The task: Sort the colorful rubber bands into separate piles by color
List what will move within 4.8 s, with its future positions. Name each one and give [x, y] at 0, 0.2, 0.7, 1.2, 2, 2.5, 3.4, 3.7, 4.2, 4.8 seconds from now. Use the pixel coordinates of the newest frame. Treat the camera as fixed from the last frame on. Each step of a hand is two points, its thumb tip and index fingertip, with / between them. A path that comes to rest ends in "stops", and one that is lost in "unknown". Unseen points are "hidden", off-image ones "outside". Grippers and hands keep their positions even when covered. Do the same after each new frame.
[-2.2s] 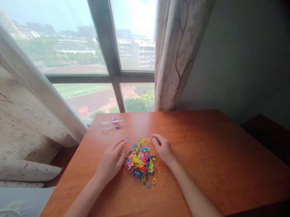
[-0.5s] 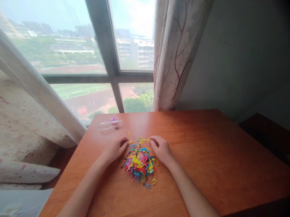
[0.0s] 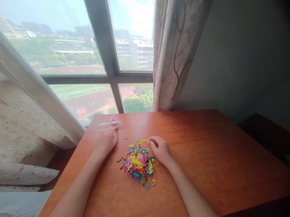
left hand: [115, 134]/[117, 129] [116, 133]/[116, 132] [131, 142]/[132, 144] [128, 137]/[131, 134] [127, 149]/[133, 147] [139, 152]/[142, 146] [129, 162]/[127, 150] [136, 190]/[130, 158] [141, 183]/[134, 152] [144, 167]/[138, 144]
right hand: [152, 142]/[148, 141] [152, 142]/[148, 142] [153, 142]/[149, 141] [148, 140]/[143, 138] [153, 144]/[146, 143] [143, 151]/[138, 146] [155, 158]/[152, 151] [155, 186]/[156, 183] [151, 173]/[150, 177] [153, 155]/[147, 156]

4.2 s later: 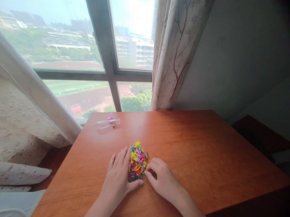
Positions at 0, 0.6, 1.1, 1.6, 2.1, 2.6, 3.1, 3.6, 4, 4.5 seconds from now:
pile of colorful rubber bands: [138, 162] [139, 155] [136, 156] [136, 158] [136, 159] [134, 161] [140, 157] [135, 158] [133, 158] [135, 157]
left hand: [139, 180]/[132, 150] [141, 165]/[136, 143] [132, 155]/[132, 143] [128, 152]/[130, 147] [127, 155]/[132, 149] [128, 163]/[134, 150] [136, 157]/[138, 145] [128, 172]/[126, 154] [131, 182]/[123, 182] [133, 170]/[130, 174]
right hand: [149, 171]/[148, 175] [150, 154]/[144, 155] [143, 144]/[136, 140] [140, 143]/[132, 142] [136, 146]/[131, 146] [139, 160]/[133, 160] [146, 152]/[142, 145] [154, 151]/[148, 145] [146, 151]/[139, 146] [152, 149]/[145, 146]

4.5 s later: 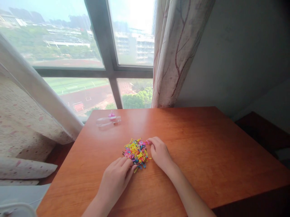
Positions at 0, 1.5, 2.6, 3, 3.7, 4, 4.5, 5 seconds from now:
clear plastic bottle: [108, 122] [108, 122] [108, 122] [108, 122] [131, 131] stops
pink bottle cap: [112, 116] [112, 116] [112, 116] [112, 116] [112, 116] [111, 116] [125, 118] [142, 122]
left hand: [135, 167]/[132, 170] [125, 151]/[132, 141] [114, 142]/[119, 132] [110, 125]/[106, 115] [129, 134]/[130, 126] [115, 118]/[112, 116] [126, 118]/[125, 118] [144, 123]/[144, 120]
right hand: [153, 146]/[146, 143] [142, 140]/[136, 137] [149, 141]/[147, 134] [151, 138]/[149, 133] [152, 138]/[150, 133] stops

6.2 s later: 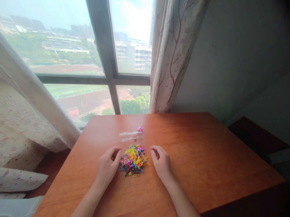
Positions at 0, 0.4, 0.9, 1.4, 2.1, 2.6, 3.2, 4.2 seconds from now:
left hand: [122, 152]/[122, 154] [125, 162]/[124, 160] [134, 164]/[131, 149] [135, 149]/[136, 142] [130, 169]/[124, 157] [136, 168]/[129, 168] [129, 162]/[126, 171] [130, 162]/[128, 168]
right hand: [153, 151]/[150, 150] [151, 162]/[148, 164] [147, 158]/[146, 145] [141, 149]/[138, 141] [150, 159]/[150, 150] [143, 165]/[143, 162] [147, 165]/[146, 168] [143, 170]/[142, 174]

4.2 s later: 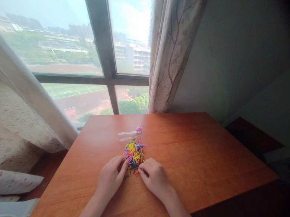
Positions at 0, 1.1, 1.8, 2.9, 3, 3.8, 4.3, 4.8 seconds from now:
red rubber band: [137, 173] [158, 144] [156, 143] stops
black rubber band: [127, 175] [127, 175] [127, 175] [127, 175] [127, 175] [127, 175] [129, 175] [141, 168]
left hand: [128, 162]/[126, 167] [125, 180]/[124, 181] [125, 179]/[125, 182] [124, 178]/[124, 182] [124, 178]/[124, 182] [124, 178]/[124, 180] [126, 176]/[126, 177] [138, 169]/[139, 171]
right hand: [142, 170]/[141, 173] [159, 144]/[158, 147] [159, 144]/[158, 147] [159, 145]/[158, 146] [159, 144]/[158, 146] [149, 149]/[146, 150] [148, 159]/[146, 161] [143, 171]/[140, 172]

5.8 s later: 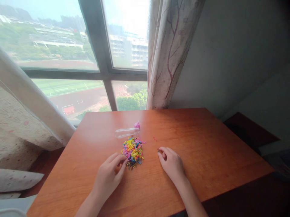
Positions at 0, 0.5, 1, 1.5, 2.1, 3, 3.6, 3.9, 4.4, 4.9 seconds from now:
pink rubber band: [144, 142] [144, 142] [144, 142] [144, 142] [144, 142] [144, 142] [145, 142] [159, 137] [163, 137] [163, 137]
right hand: [161, 153]/[159, 152] [160, 146]/[157, 146] [157, 139]/[156, 142] [155, 139]/[155, 142] [159, 151]/[158, 151] [158, 152]/[156, 148] [146, 144]/[147, 144] [160, 138]/[161, 142] [165, 138]/[165, 141] [164, 138]/[164, 140]

